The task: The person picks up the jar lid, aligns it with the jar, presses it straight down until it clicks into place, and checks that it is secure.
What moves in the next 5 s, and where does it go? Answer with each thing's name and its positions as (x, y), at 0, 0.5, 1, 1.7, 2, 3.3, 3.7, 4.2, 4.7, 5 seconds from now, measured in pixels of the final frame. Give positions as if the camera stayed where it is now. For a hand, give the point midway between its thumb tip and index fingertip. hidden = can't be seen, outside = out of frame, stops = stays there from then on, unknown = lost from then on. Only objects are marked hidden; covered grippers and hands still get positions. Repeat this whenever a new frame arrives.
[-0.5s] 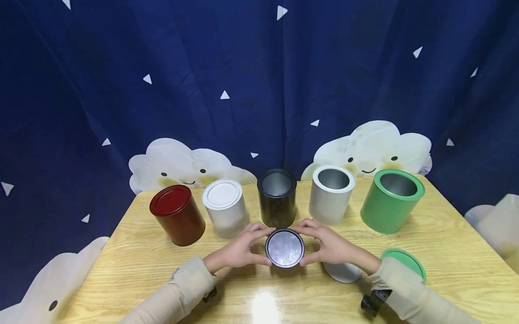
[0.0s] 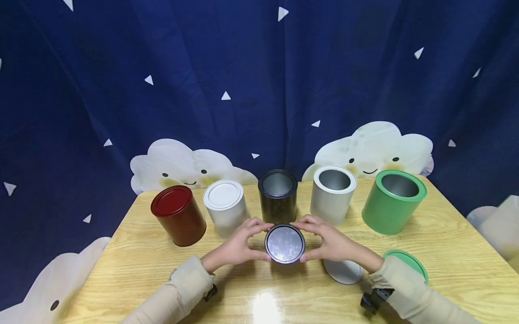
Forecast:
black round lid: (285, 244) (287, 235) (285, 221) (283, 208) (281, 198) (279, 180) stops
left hand: (275, 242) (274, 232) (272, 220) (272, 208) (270, 198) (270, 179) (268, 182) stops
right hand: (297, 241) (300, 232) (299, 220) (297, 207) (294, 198) (291, 179) stops

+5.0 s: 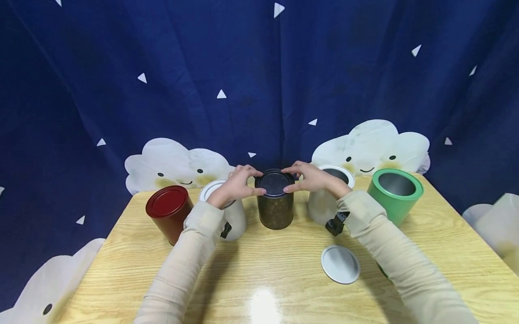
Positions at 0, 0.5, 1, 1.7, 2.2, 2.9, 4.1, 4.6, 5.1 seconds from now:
left hand: (266, 183) (265, 183) (266, 185) (266, 185) (266, 184) (273, 194) (302, 221) (314, 232) (321, 244)
right hand: (286, 181) (287, 182) (287, 183) (288, 184) (292, 184) (310, 193) (343, 214) (352, 229) (353, 244)

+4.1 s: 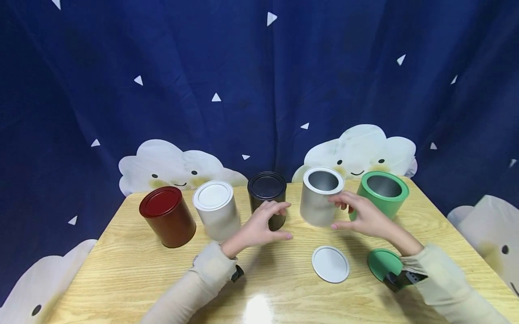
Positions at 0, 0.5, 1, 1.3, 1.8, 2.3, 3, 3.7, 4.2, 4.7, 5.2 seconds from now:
silver-white round lid: (331, 264) (331, 264) (331, 264) (331, 264) (331, 264) (329, 263) (329, 263) (331, 256) (330, 251) (332, 240) (332, 227)
left hand: (293, 221) (305, 232) (312, 244) (315, 249) (316, 257) (320, 260) (321, 259) (322, 253) (320, 246) (319, 237) (320, 226)
right hand: (333, 214) (341, 228) (343, 244) (343, 254) (341, 260) (338, 261) (338, 260) (342, 255) (343, 250) (344, 239) (344, 228)

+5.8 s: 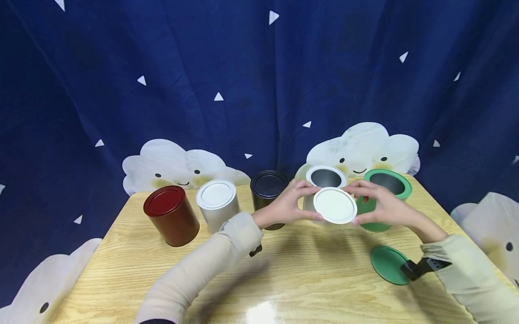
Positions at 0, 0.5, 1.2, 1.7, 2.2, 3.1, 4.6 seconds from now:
silver-white round lid: (335, 205) (334, 189) (329, 178) (328, 176) stops
left hand: (323, 205) (322, 189) (320, 178) stops
right hand: (347, 207) (346, 189) (341, 179) stops

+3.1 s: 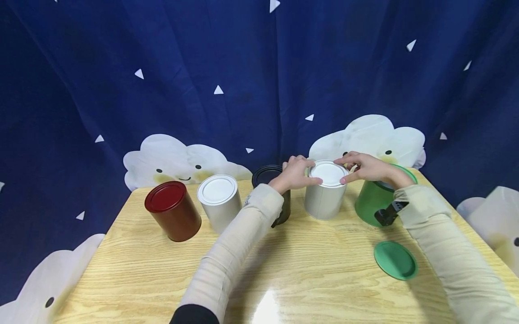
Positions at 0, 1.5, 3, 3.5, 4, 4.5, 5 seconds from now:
left hand: (321, 173) (321, 174) (334, 184) (349, 201) (363, 217) (374, 227) (381, 239)
right hand: (339, 172) (341, 173) (375, 187) (394, 203) (407, 223) (409, 237) (408, 255)

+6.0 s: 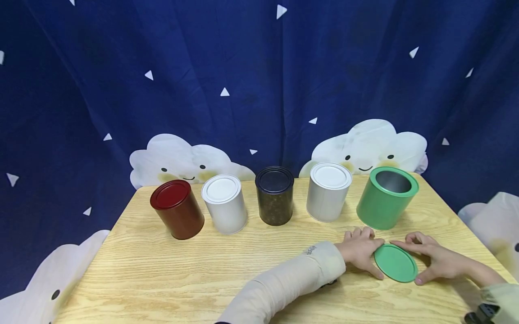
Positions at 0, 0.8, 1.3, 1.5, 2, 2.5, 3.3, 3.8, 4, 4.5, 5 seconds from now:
green round lid: (396, 263) (393, 262) (394, 259) (393, 256) (395, 248) (398, 237) (401, 217) (401, 199) (401, 194) (401, 183) (401, 174)
left hand: (387, 261) (382, 264) (384, 259) (384, 255) (386, 244) (385, 237) (388, 214) (387, 197) (387, 192) (388, 181) (388, 171)
right hand: (405, 261) (402, 261) (404, 258) (403, 255) (404, 247) (408, 237) (411, 219) (410, 200) (411, 194) (411, 184) (411, 175)

